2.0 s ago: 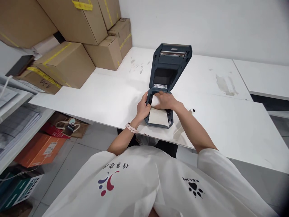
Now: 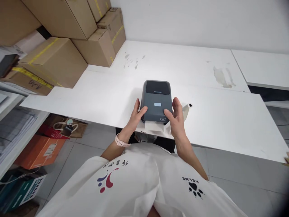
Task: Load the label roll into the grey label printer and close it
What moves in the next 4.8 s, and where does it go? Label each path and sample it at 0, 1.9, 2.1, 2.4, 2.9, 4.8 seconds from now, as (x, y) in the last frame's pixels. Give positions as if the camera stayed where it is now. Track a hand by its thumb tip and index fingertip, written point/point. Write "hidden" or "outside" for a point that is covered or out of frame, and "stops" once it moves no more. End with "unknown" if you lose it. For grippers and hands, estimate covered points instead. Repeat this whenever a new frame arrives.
grey label printer: (156, 102) (156, 103) (156, 103) (157, 100) (156, 88) (156, 88)
left hand: (144, 106)/(138, 98) (138, 112)/(141, 104) (136, 113)/(140, 104) (133, 101)/(142, 92) (146, 103)/(142, 91) (146, 104)/(144, 89)

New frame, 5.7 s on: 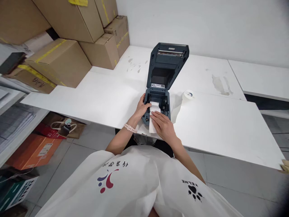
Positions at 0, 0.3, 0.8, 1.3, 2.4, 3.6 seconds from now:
grey label printer: (159, 91) (159, 91) (159, 92) (158, 105) (157, 105) (160, 90)
left hand: (151, 103)/(146, 92) (155, 107)/(145, 94) (153, 122)/(141, 106) (149, 110)/(144, 104) (151, 129)/(147, 137) (152, 104)/(146, 90)
right hand: (153, 120)/(147, 116) (157, 118)/(154, 114) (197, 62)/(176, 58) (165, 113)/(173, 103) (159, 111)/(173, 99) (160, 94)/(155, 91)

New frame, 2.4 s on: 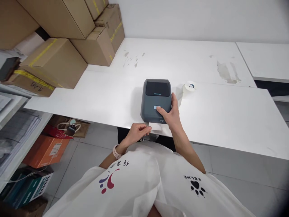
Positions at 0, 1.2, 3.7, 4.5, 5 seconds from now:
grey label printer: (156, 101) (158, 84) (158, 84) (158, 84) (158, 99)
large white label roll: (189, 89) (189, 89) (155, 96) (155, 96) hidden
left hand: (151, 127)/(147, 134) (151, 100)/(144, 86) (147, 100)/(143, 86) (154, 116)/(141, 101) (131, 104)/(134, 99)
right hand: (158, 107)/(172, 93) (158, 89)/(153, 86) (150, 113)/(145, 106) (185, 76)/(183, 66) (179, 92)/(165, 83)

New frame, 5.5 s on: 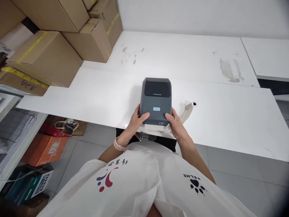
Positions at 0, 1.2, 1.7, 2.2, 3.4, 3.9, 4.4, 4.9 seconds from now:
grey label printer: (156, 101) (156, 102) (157, 102) (157, 102) (157, 85) stops
large white label roll: hidden hidden hidden hidden (165, 95) (188, 88) (186, 91) (186, 91)
small white label roll: (192, 105) (192, 105) (192, 105) (192, 105) (192, 105) (192, 105) (194, 110) (152, 99)
left hand: (150, 112)/(146, 103) (144, 123)/(142, 131) (134, 111)/(141, 102) (133, 108)/(140, 98) (145, 103)/(147, 90) stops
right hand: (164, 113)/(165, 102) (157, 108)/(171, 94) unknown

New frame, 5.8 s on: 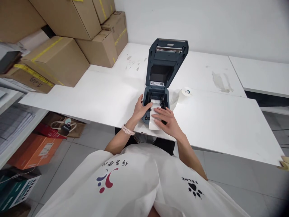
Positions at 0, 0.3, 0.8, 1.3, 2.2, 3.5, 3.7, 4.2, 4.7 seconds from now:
grey label printer: (158, 89) (158, 89) (157, 104) (157, 104) (157, 105) (159, 88) stops
small white label roll: (155, 104) (155, 104) hidden hidden hidden (155, 103) (153, 104) (191, 109) (188, 110)
left hand: (153, 104)/(144, 95) (155, 117)/(143, 102) (139, 105)/(139, 101) (153, 110)/(149, 101) (146, 126)/(143, 133) (147, 104)/(143, 89) stops
right hand: (155, 120)/(151, 117) (187, 59)/(188, 47) (166, 106)/(164, 97) (162, 112)/(168, 101) (158, 108)/(172, 96) (158, 100)/(155, 101) (155, 105)/(150, 103) (187, 113)/(186, 109) (185, 104)/(190, 92)

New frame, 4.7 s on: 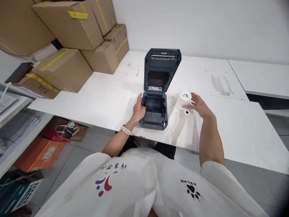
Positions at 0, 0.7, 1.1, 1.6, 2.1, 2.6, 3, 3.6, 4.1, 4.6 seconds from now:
grey label printer: (156, 93) (156, 93) (156, 93) (156, 93) (156, 93) (155, 107) stops
large white label roll: (183, 99) (153, 102) stops
left hand: (145, 108)/(141, 93) (145, 108)/(141, 93) (145, 108)/(143, 95) (145, 107)/(144, 95) (152, 123)/(142, 108) (132, 108)/(131, 102) (150, 115)/(146, 108) (145, 127)/(142, 133) (143, 126)/(140, 135) (138, 115)/(141, 108)
right hand: (184, 108)/(189, 96) (154, 108)/(152, 99) (150, 119)/(147, 110) (147, 125)/(145, 115) (179, 77)/(179, 69) (168, 104)/(166, 95) (161, 116)/(163, 107) (161, 116)/(165, 107) (156, 113)/(169, 101) (168, 114)/(169, 106)

